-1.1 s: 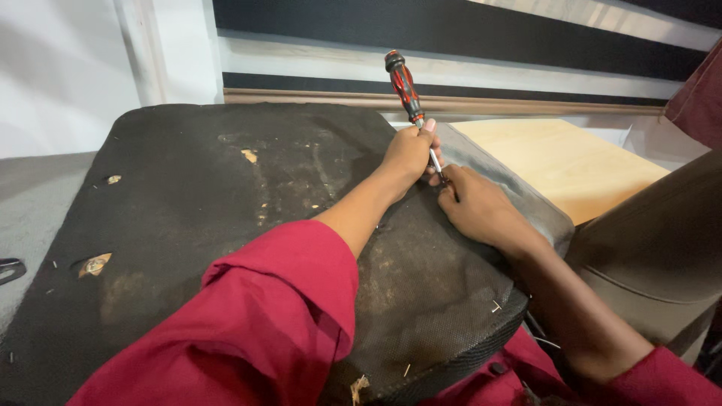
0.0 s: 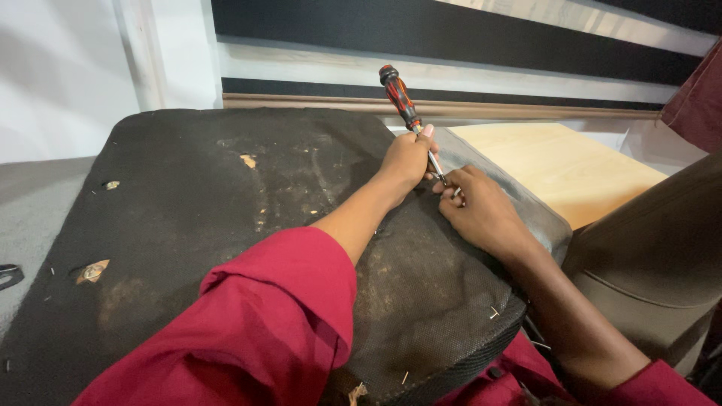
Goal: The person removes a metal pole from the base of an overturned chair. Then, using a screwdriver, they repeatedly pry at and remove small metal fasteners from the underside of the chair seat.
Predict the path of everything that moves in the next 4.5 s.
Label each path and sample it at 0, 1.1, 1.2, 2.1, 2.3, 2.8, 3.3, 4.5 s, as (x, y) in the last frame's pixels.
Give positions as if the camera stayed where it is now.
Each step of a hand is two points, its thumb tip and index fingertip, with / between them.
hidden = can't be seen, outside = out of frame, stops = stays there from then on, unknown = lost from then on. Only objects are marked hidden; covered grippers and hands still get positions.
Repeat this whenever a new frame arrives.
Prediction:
red and black screwdriver: (411, 118) (420, 122) (421, 122) (424, 124) (431, 124) (448, 123) stops
left hand: (430, 127)/(435, 152) (431, 127)/(436, 155) (432, 128)/(436, 158) (438, 131)/(439, 160) (439, 134)/(438, 162) (444, 139)/(441, 163) stops

